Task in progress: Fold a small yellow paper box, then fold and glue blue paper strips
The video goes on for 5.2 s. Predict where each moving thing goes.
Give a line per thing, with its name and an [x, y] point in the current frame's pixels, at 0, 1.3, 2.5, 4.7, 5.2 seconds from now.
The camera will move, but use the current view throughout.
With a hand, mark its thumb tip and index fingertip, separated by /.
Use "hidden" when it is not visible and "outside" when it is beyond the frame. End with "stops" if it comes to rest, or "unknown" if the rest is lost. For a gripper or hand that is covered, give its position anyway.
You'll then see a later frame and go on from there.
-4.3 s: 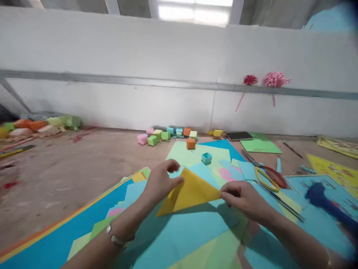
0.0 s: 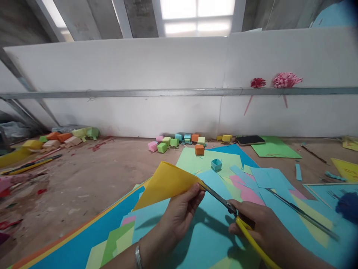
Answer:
yellow folded paper: [168, 183] [171, 180] [177, 185] [183, 195] [184, 196]
scissors with yellow and red handles: [235, 213] [234, 212] [234, 215] [233, 221] [235, 221]
left hand: [197, 187]/[195, 181] [196, 186]/[195, 181] [209, 201]/[203, 195] [217, 213]/[211, 201] [219, 215]/[211, 204]
right hand: [227, 224]/[230, 218] [238, 215]/[226, 206] [242, 226]/[224, 198] [241, 228]/[224, 212] [243, 227]/[230, 220]

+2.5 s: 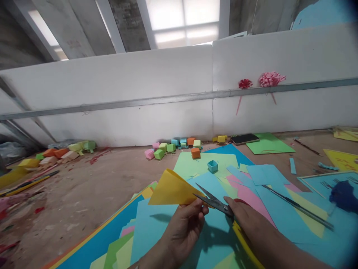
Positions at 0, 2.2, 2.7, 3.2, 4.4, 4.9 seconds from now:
yellow folded paper: [172, 190] [179, 199] [180, 200] [180, 200] [189, 198] [186, 201]
left hand: [205, 203]/[198, 197] [213, 214]/[207, 202] [214, 215]/[207, 206] [214, 213]/[206, 208] [189, 187]/[187, 184] [185, 186]/[184, 186]
right hand: [239, 225]/[221, 198] [238, 226]/[221, 212] [240, 225]/[226, 220] [241, 226]/[228, 220] [237, 225]/[232, 226] [234, 219]/[226, 222]

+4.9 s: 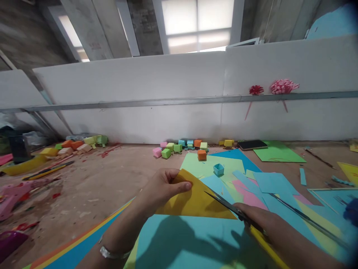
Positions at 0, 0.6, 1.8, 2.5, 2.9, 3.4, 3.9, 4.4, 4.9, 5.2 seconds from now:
yellow folded paper: [196, 200] [198, 202] [199, 204] [203, 210] [207, 215] [207, 216] [207, 216] [212, 226] stops
scissors with yellow and red handles: [246, 220] [246, 221] [245, 221] [242, 222] stops
left hand: [195, 186]/[193, 186] [198, 188]/[198, 184] [199, 190]/[196, 187] [202, 193]/[199, 194] [205, 197]/[202, 200] [206, 199]/[201, 201] [205, 200]/[200, 201] [210, 206]/[207, 207] [210, 211]/[205, 208] [211, 210]/[205, 208]
right hand: [241, 224]/[233, 226] [247, 227]/[235, 221] [246, 225]/[238, 224] [244, 234]/[228, 206] [246, 228]/[228, 208] [241, 228]/[236, 228] [244, 229]/[230, 218] [245, 230]/[227, 210] [243, 233]/[236, 231] [242, 230]/[236, 230]

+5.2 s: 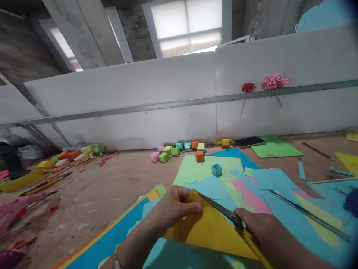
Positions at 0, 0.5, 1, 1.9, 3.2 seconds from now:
yellow folded paper: [209, 230] [214, 237] [214, 240] [214, 240] [212, 230]
scissors with yellow and red handles: [239, 224] [238, 223] [238, 225] [241, 223] [300, 191]
left hand: [207, 212]/[201, 211] [210, 217]/[208, 216] [213, 220]/[210, 220] [214, 220]/[207, 223] [206, 205]/[195, 213]
right hand: [242, 230]/[236, 230] [240, 231]/[225, 217] [241, 231]/[232, 229] [238, 226]/[237, 228] [292, 192]/[291, 183]

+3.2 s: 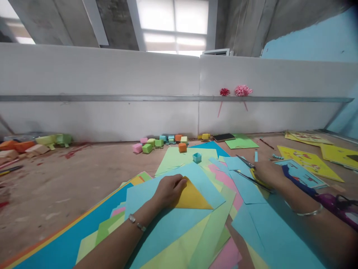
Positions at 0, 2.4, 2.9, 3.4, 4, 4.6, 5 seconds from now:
yellow folded paper: [191, 197] hidden hidden [180, 173] [184, 185] [187, 174] [190, 175]
scissors with yellow and red handles: [253, 169] [259, 174] stops
right hand: [248, 169]/[248, 164] [172, 176]/[171, 170] unknown

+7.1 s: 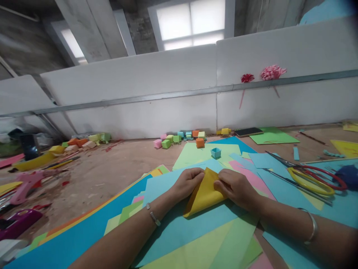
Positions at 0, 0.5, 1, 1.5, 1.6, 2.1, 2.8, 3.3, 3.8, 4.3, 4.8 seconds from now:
yellow folded paper: [206, 195] [209, 194] [212, 196] [219, 194] [219, 192] [218, 192] [218, 192] [220, 193] [229, 193] [223, 192] [220, 193]
left hand: [209, 173]/[205, 183] [209, 180]/[203, 188] [211, 182]/[204, 191] [216, 192]/[201, 193] [215, 193]/[200, 193] [210, 189]/[204, 195] [211, 193]/[206, 193] [204, 196]/[209, 193] [227, 203]/[228, 193] [229, 238]/[224, 206] [208, 258]/[191, 231]
right hand: [213, 180]/[221, 189] [217, 179]/[215, 171] [217, 175]/[216, 181] [219, 171]/[219, 176] [220, 169]/[220, 174] [221, 170]/[222, 174] [224, 173]/[223, 177] [221, 173]/[222, 178] stops

